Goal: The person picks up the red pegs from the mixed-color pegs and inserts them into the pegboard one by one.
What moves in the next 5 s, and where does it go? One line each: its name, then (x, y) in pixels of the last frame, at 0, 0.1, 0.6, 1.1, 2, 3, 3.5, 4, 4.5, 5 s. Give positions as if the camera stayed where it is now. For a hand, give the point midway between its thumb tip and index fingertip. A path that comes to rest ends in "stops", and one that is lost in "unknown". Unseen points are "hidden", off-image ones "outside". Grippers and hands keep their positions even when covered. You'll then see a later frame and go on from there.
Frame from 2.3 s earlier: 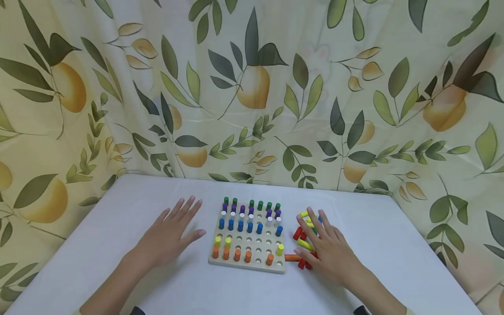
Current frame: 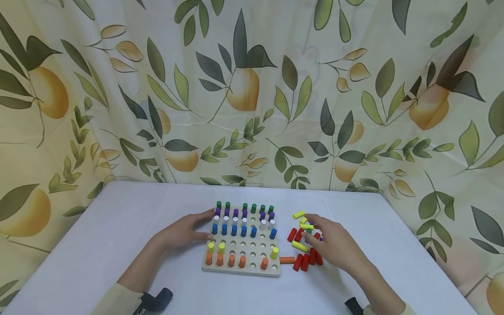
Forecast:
red peg: (298, 262) (298, 262) (298, 262) (298, 262) (298, 264) (297, 256) (294, 251) (292, 244) (292, 243) (289, 239)
right hand: (311, 228) (310, 229) (305, 239) (303, 257) (304, 266) (303, 260) (301, 256) (297, 248) (297, 246) (294, 240)

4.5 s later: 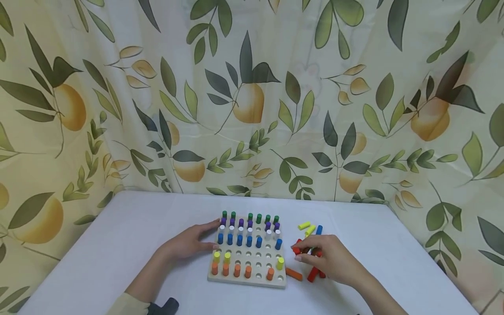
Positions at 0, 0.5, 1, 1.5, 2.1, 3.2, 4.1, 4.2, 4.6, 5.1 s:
red peg: (297, 251) (295, 247) (292, 230) (292, 225) (280, 218) (274, 221) (263, 220) (261, 220) (257, 222) (250, 224)
right hand: (302, 254) (299, 248) (297, 231) (298, 224) (286, 217) (280, 220) (270, 220) (268, 219) (263, 221) (257, 222)

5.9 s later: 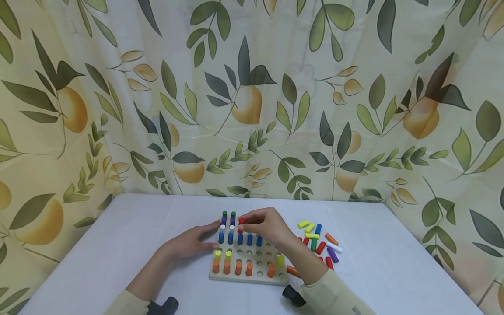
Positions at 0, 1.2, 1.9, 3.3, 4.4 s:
red peg: (241, 225) (231, 231) (227, 231) (222, 240) (221, 242)
right hand: (248, 222) (238, 229) (234, 229) (230, 240) (228, 243)

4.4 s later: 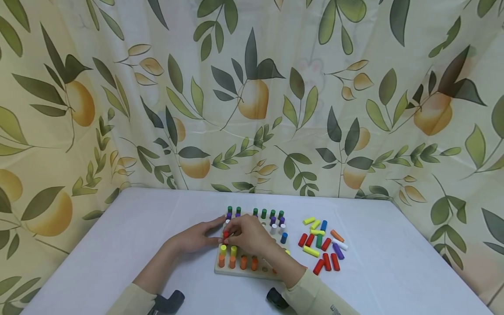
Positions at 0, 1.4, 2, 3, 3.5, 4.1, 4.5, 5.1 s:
right hand: (234, 238) (234, 240) (234, 240) (236, 237) (244, 231) (263, 229) (274, 225) (295, 228)

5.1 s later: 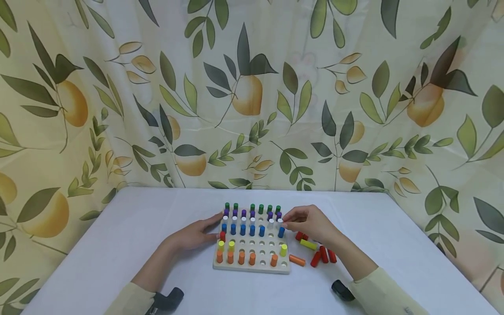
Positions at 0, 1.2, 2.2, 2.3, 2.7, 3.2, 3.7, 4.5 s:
right hand: (292, 223) (333, 224) (339, 224) (338, 224) (333, 229) (331, 233) (332, 239) (329, 239)

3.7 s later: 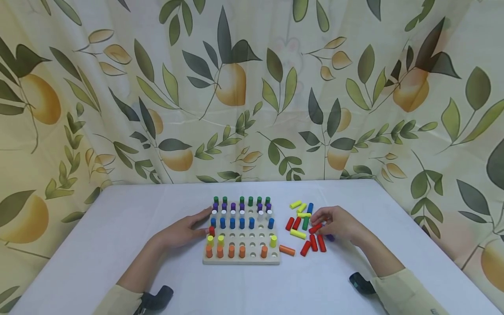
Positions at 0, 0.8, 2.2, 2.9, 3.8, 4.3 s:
red peg: (316, 228) (313, 225) (311, 222) (306, 221) (286, 216) (271, 216)
right hand: (322, 228) (318, 228) (317, 223) (313, 218) (294, 213) (279, 212)

